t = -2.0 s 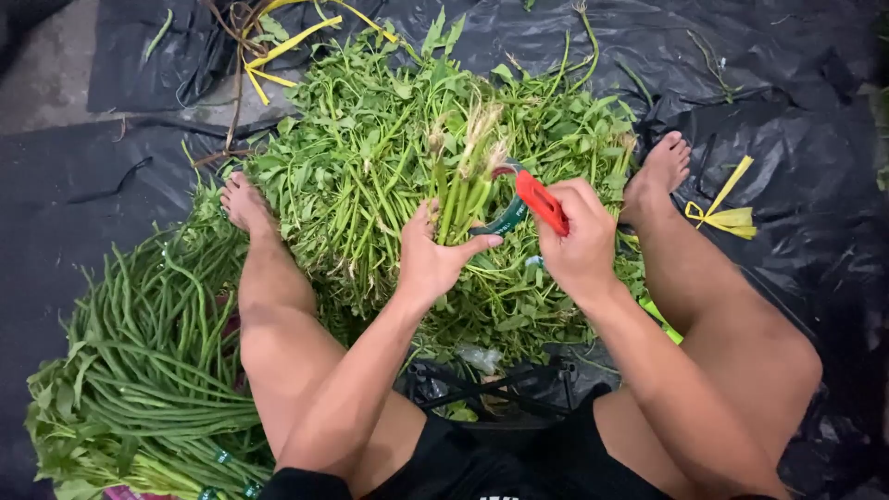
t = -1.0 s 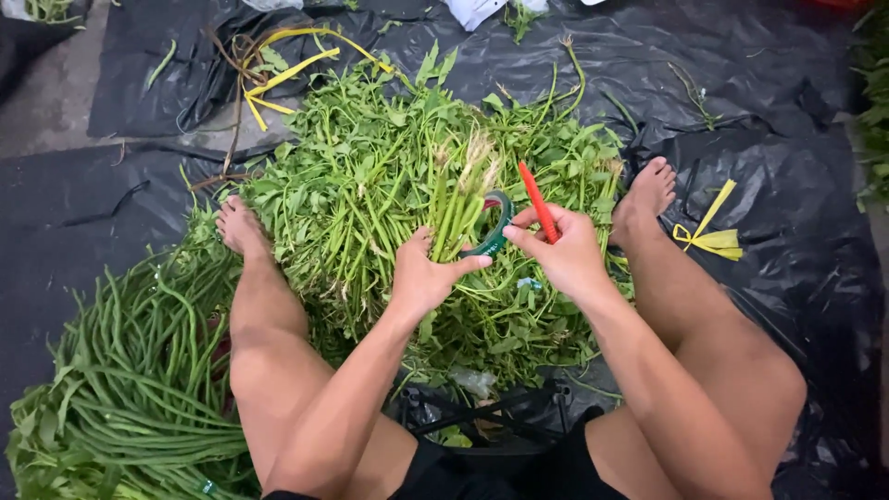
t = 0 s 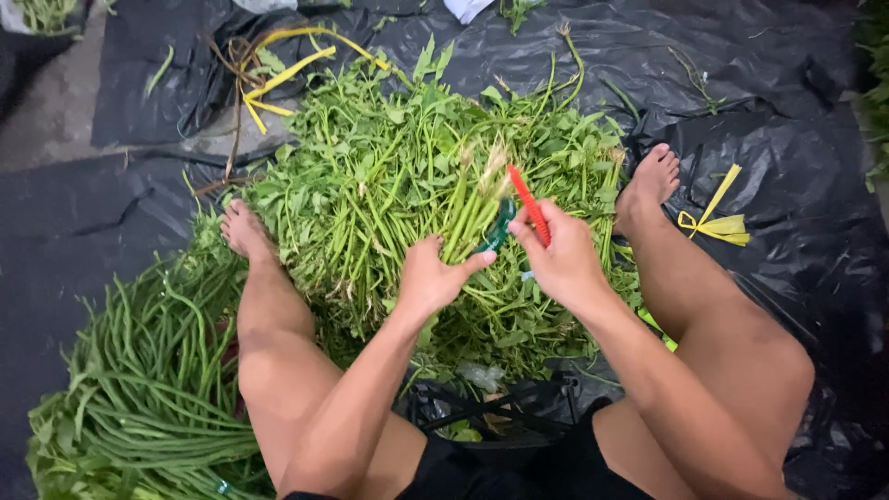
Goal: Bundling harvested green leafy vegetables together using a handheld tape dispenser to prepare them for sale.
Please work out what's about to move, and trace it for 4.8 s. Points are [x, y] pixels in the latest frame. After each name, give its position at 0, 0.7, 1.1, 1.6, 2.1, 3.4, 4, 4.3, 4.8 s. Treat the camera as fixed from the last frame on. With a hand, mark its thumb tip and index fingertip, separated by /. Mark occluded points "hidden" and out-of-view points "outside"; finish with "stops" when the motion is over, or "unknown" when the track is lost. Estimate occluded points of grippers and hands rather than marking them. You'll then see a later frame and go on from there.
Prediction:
red utility knife: [529, 204] [568, 182] [567, 185] [542, 232] [501, 267] [519, 235] [521, 232] [523, 222] [541, 208]
green tape roll: [497, 226] [520, 227] [516, 233] [501, 241] [508, 284] [529, 303] [519, 292] [517, 293] [486, 250]
bunch of leafy greens: [467, 222] [481, 231] [484, 233] [474, 223] [494, 231] [490, 291] [488, 289] [494, 282] [466, 232]
left hand: [506, 259]/[449, 248] [503, 260]/[488, 246] [504, 260]/[490, 261] [495, 246]/[464, 270] [477, 269]/[478, 240] [499, 300]/[517, 275] [496, 302]/[512, 284] [494, 285]/[513, 265] [472, 244]/[463, 229]
right hand: [514, 228]/[512, 233] [541, 207]/[544, 205] [538, 219]/[568, 193] [522, 254]/[542, 233] [524, 279]/[509, 251] [524, 270]/[522, 252] [527, 276]/[529, 248] [517, 254]/[533, 238] [522, 222]/[522, 221]

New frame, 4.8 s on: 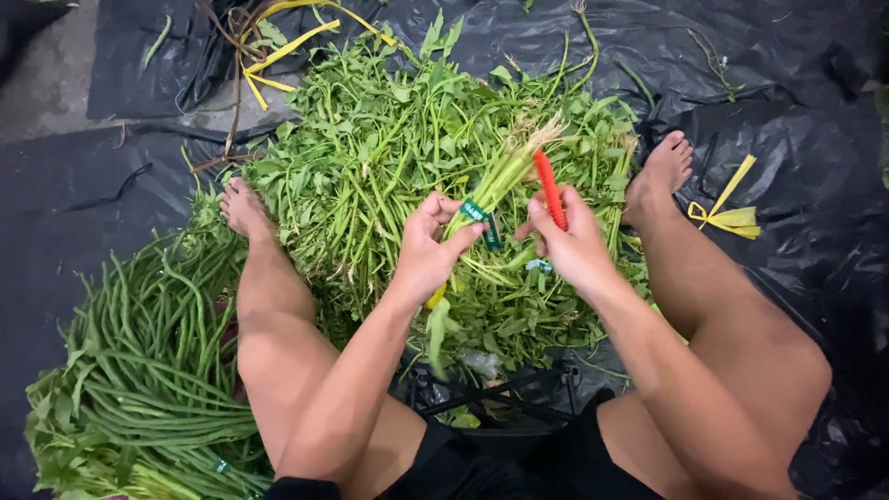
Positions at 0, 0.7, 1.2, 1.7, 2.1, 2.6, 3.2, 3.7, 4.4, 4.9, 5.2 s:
red utility knife: [550, 190] [533, 224] [598, 178] [519, 213] [487, 234] [501, 225] [497, 235] [508, 223] [510, 220] [551, 177] [556, 164]
green tape roll: [492, 233] [500, 243] [496, 258] [493, 256] [494, 255] [483, 251] [482, 253] [489, 239] [468, 276] [508, 225] [515, 215]
bunch of leafy greens: [472, 214] [482, 228] [477, 227] [476, 229] [468, 228] [473, 228] [466, 228] [471, 227] [469, 248] [504, 290] [508, 288]
left hand: [478, 227]/[469, 211] [488, 248]/[478, 223] [480, 249]/[470, 220] [480, 248]/[473, 222] [482, 247]/[469, 227] [483, 247]/[474, 220] [478, 248]/[464, 222] [475, 247]/[468, 219] [470, 266]/[474, 238] [504, 300]/[509, 288] [510, 292]/[509, 288]
right hand: [530, 205]/[530, 204] [526, 223]/[513, 219] [596, 180]/[597, 178] [521, 236]/[514, 211] [502, 262]/[489, 239] [517, 257]/[507, 234] [515, 259]/[501, 240] [523, 247]/[508, 227] [507, 243]/[501, 226] [524, 219]/[542, 206] [534, 224]/[554, 202]

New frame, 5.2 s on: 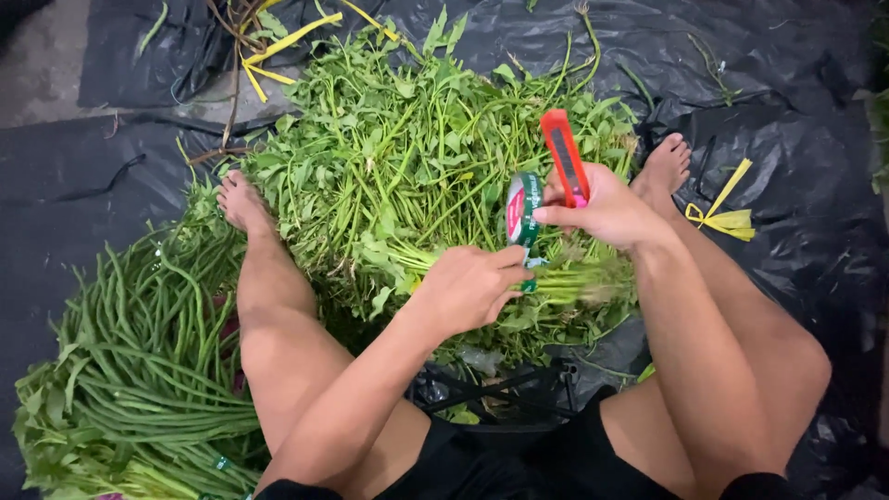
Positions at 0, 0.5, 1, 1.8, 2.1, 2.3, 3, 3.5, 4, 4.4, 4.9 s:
red utility knife: [565, 160] [580, 139] [553, 184] [526, 204] [515, 198] [521, 193] [527, 187] [551, 185] [518, 197] [523, 197] [517, 218]
green tape roll: [524, 210] [520, 180] [499, 194] [488, 224] [498, 219] [458, 223] [454, 213] [449, 202] [466, 197] [483, 194] [470, 209]
bunch of leafy greens: [517, 282] [500, 258] [452, 230] [415, 156] [425, 156] [428, 158] [437, 165] [437, 165] [452, 178] stops
left hand: [519, 286]/[518, 282] [495, 273]/[500, 263] [465, 233]/[463, 224] [396, 167]/[403, 159] [418, 182]/[420, 165] [424, 181]/[424, 159] [431, 181]/[427, 158] [438, 187]/[425, 162] [449, 192]/[442, 172] stops
right hand: [542, 219]/[563, 198] [532, 188]/[566, 180] [508, 229]/[543, 220] [507, 255]/[511, 237] [495, 233]/[516, 217] [515, 221]/[519, 215] [541, 207]/[529, 202] [568, 198]/[558, 186] [534, 209]/[530, 188] [535, 205]/[535, 189] [532, 229]/[527, 212]

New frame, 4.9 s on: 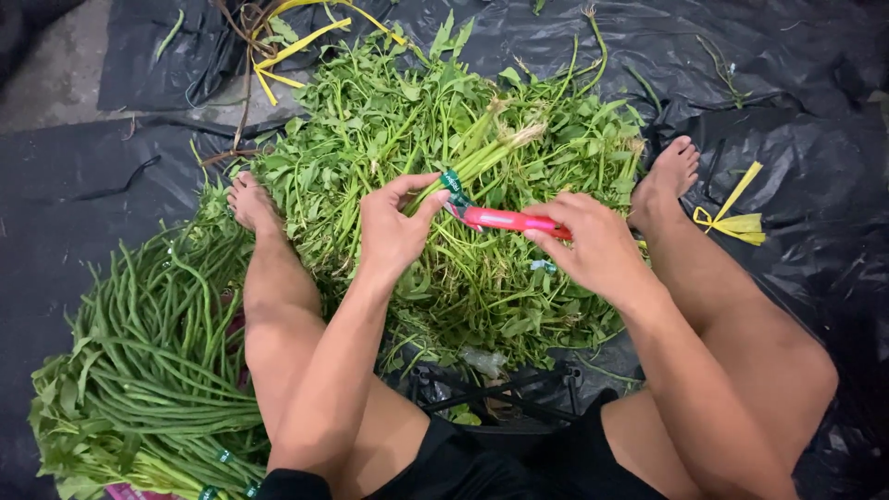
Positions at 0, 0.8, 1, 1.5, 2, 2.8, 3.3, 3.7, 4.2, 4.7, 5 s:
red utility knife: [517, 222] [520, 208] [510, 225] [545, 192] [580, 178] [576, 192] [566, 191] [559, 187] [700, 220] [623, 223] [717, 207]
green tape roll: [465, 212] [471, 215] [469, 213] [477, 229] stops
bunch of leafy greens: [450, 179] [453, 183] [450, 181] [434, 173] [492, 205] [517, 217] [494, 227] [476, 224] [548, 248] [402, 163] [376, 182]
left hand: [445, 199]/[439, 181] [447, 204]/[443, 186] [443, 200]/[439, 182] [427, 183]/[426, 171] [479, 216]/[485, 202] [493, 225]/[506, 204] [479, 236]/[492, 228] [502, 231]/[500, 221] [568, 284]/[579, 267] [432, 179]/[419, 170] [404, 224]/[381, 202]
right hand: [531, 233]/[527, 216] [533, 222]/[530, 200] [526, 236]/[519, 217] [552, 215]/[544, 206] [521, 214]/[561, 233] [522, 223]/[535, 213] [501, 247]/[545, 243] [507, 222]/[540, 242] [615, 237]/[642, 273] [554, 207]/[580, 261] [630, 194]/[649, 237]

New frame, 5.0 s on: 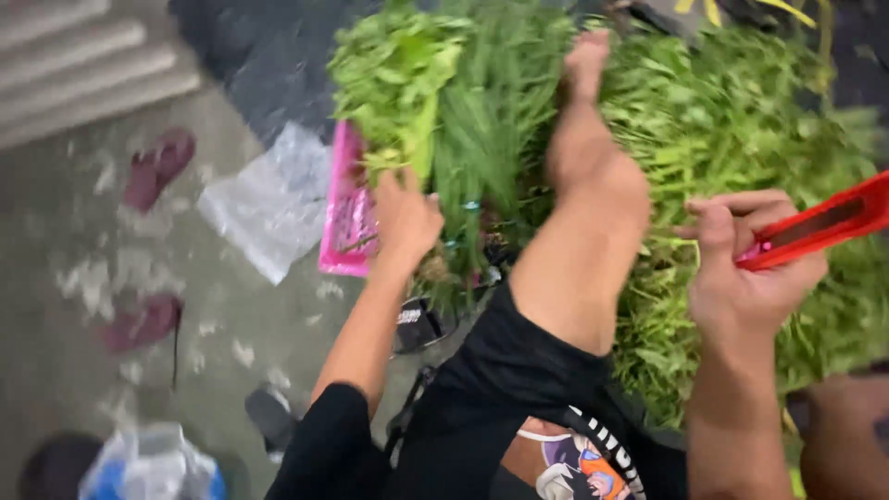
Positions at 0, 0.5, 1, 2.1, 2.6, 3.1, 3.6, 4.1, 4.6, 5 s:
red utility knife: [817, 225] [678, 163] [566, 208] [509, 230] [500, 208] [571, 190] [642, 170] [620, 175] [630, 172] [644, 167]
green tape roll: [550, 219] [550, 219] [550, 219] [462, 182] [451, 175] [479, 195] [503, 216] hidden hidden hidden
bunch of leafy greens: [414, 153] [156, 413] stops
bunch of leafy greens: hidden hidden hidden hidden hidden [560, 224] [567, 206] [547, 205] [580, 202] [597, 187]
left hand: [432, 200]/[410, 174] [407, 170]/[333, 75] [504, 246]/[476, 231] [440, 197]/[418, 180] [426, 190]/[410, 176] [462, 205]/[441, 181] [514, 168]/[496, 183] [534, 210]/[495, 173] [574, 242]/[557, 186] [579, 248]/[596, 186]
right hand: [717, 200]/[728, 247] [646, 193]/[659, 194] [556, 232]/[575, 243] [490, 252]/[522, 246] [491, 240]/[504, 245] [549, 226]/[572, 236] [577, 212]/[632, 225] [569, 177]/[593, 211] [554, 220]/[615, 224] [568, 216]/[619, 214]

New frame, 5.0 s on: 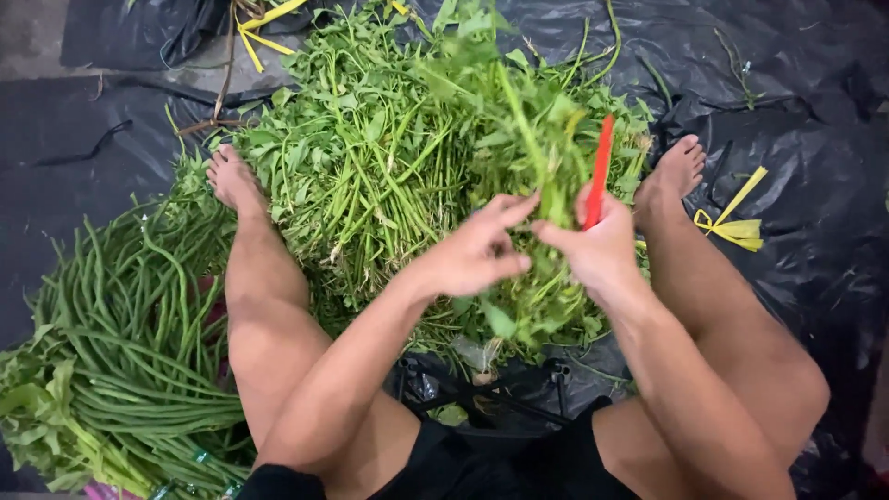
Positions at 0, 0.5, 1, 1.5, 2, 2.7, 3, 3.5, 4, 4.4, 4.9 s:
red utility knife: [599, 172] [642, 169] [641, 169] [600, 192] [571, 202] [655, 218] [726, 154] [543, 186] [575, 180] [596, 171] [646, 157]
green tape roll: hidden [494, 216] [428, 185] [389, 204] stops
bunch of leafy greens: [553, 194] [592, 192] [589, 189] [539, 194] [504, 208] [300, 107] [183, 171] [416, 149] [501, 190] [542, 198] [586, 193]
handful of leafy stems: hidden hidden hidden hidden hidden [643, 114] [682, 115] hidden hidden hidden hidden
left hand: [534, 259]/[550, 194] [523, 229]/[499, 233] [448, 221]/[443, 204] [504, 209]/[482, 204] [511, 225]/[460, 215] [354, 124]/[343, 131] [181, 146]/[205, 155] [437, 151]/[448, 158] [527, 228]/[527, 207] [557, 297]/[522, 212] [488, 189]/[493, 175]
right hand: [527, 225]/[577, 221] [567, 229]/[617, 223] [573, 227]/[624, 224] [522, 243]/[577, 243] [509, 236]/[562, 251] [614, 169]/[638, 225] [653, 147]/[667, 191] [523, 208]/[547, 235] [512, 216]/[551, 244] [508, 208]/[529, 201] [538, 178]/[592, 193]

